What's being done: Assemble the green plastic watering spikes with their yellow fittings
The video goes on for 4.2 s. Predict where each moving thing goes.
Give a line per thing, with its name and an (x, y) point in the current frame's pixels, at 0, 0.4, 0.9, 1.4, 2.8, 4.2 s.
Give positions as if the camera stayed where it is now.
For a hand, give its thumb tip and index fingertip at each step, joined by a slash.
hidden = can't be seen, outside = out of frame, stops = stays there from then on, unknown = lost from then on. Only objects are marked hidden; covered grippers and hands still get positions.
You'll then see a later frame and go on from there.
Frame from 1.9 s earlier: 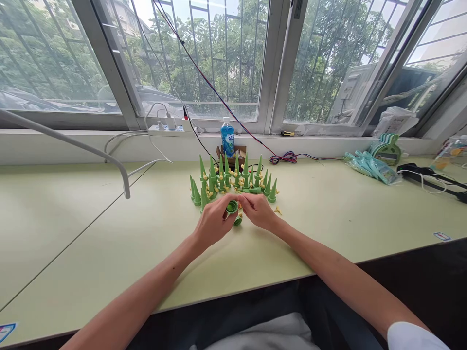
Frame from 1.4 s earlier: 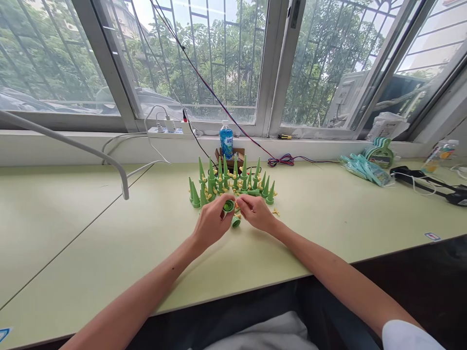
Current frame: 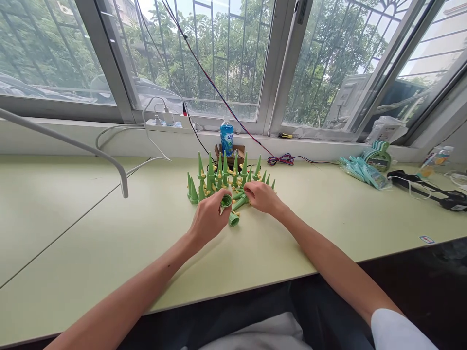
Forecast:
green watering spike: (226, 200) (224, 200) (221, 199) (217, 196) (218, 204) (221, 206)
small yellow fitting: hidden (240, 189) (229, 198) (230, 199) hidden hidden
left hand: (227, 205)/(231, 202) (226, 204)/(230, 200) (228, 201)/(228, 199) (230, 197)/(226, 197) (223, 183)/(228, 192) (224, 185)/(226, 196)
right hand: (247, 192)/(245, 194) (243, 189)/(242, 194) (233, 199)/(229, 203) (233, 199)/(231, 202) (253, 196)/(251, 196) (253, 193)/(250, 194)

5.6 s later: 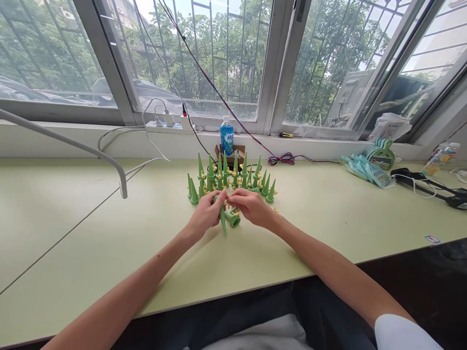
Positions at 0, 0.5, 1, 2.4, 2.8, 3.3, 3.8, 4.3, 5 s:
green watering spike: (222, 214) (220, 210) (220, 216) (225, 204) (225, 205) (226, 196) (226, 201) (228, 197) (229, 202)
left hand: (230, 190)/(228, 203) (226, 187)/(227, 202) (229, 192)/(229, 204) (227, 197)/(222, 195) (225, 201)/(224, 193) (220, 188)/(226, 211) (228, 196)/(225, 209) (231, 201)/(228, 205) (231, 196)/(227, 214)
right hand: (234, 203)/(226, 208) (230, 206)/(223, 202) (229, 206)/(230, 214) (232, 194)/(235, 205) (231, 193)/(237, 205) (237, 190)/(239, 201) (234, 196)/(239, 206) (233, 194)/(240, 207) (236, 193)/(237, 202)

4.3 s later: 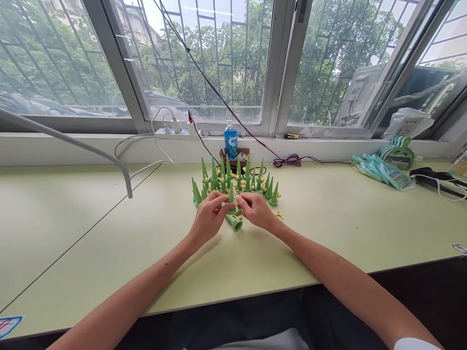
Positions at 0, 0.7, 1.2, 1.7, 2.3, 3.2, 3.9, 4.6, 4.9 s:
green watering spike: (231, 199) (232, 205) (233, 209) (234, 203) (232, 205) stops

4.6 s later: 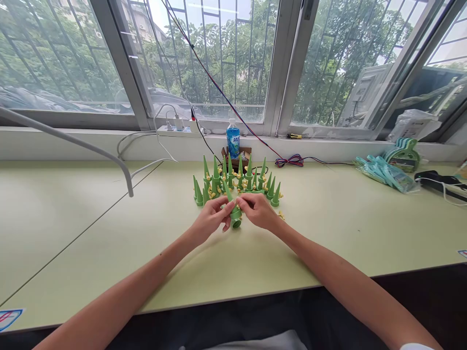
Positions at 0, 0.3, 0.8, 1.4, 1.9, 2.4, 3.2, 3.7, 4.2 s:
small yellow fitting: hidden hidden (235, 204) (234, 206) (240, 206) (245, 207) (239, 206) (235, 204) (234, 203)
left hand: (237, 204)/(229, 213) (235, 201)/(233, 212) (235, 200)/(234, 213) (235, 199)/(231, 214) (236, 198)/(232, 210) (244, 206)/(234, 214) (236, 201)/(223, 215) (231, 199)/(220, 212) (229, 198)/(219, 210)
right hand: (238, 200)/(249, 210) (236, 202)/(248, 211) (228, 210)/(244, 213) (226, 211)/(244, 217) (232, 204)/(248, 212) (247, 208)/(254, 211) (245, 209)/(249, 212) (244, 200)/(245, 202) (244, 198)/(242, 198)

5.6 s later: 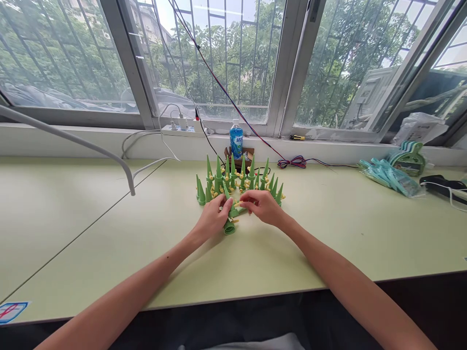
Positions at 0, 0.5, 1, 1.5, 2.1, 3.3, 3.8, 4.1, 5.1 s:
green watering spike: (230, 203) (232, 204) (232, 204) (231, 204) (231, 204) (232, 204) (231, 204) (232, 204) (217, 193)
right hand: (240, 204)/(242, 206) (241, 198)/(249, 210) (240, 200)/(250, 212) (240, 200)/(248, 211) (238, 203)/(245, 210) (237, 206)/(244, 211) (237, 205)/(245, 212) (238, 206)/(248, 212) (240, 198)/(252, 209)

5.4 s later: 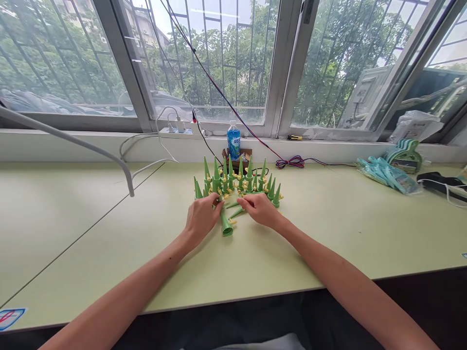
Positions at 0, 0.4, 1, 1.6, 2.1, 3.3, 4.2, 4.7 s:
green watering spike with yellow fitting: (225, 224) (225, 224) (225, 224) (222, 224) hidden (231, 210) stops
left hand: (222, 202)/(220, 207) (221, 200)/(217, 206) (239, 210)/(231, 215) (225, 221)/(228, 224) (221, 217)/(226, 220) (235, 209)/(233, 207) (234, 210)/(232, 213) (233, 210)/(228, 214)
right hand: (238, 199)/(252, 209) (239, 199)/(252, 209) (248, 190)/(252, 200) (250, 206)/(242, 205) (251, 208)/(242, 207) (244, 203)/(236, 200) (256, 208)/(255, 212) (250, 212)/(246, 214)

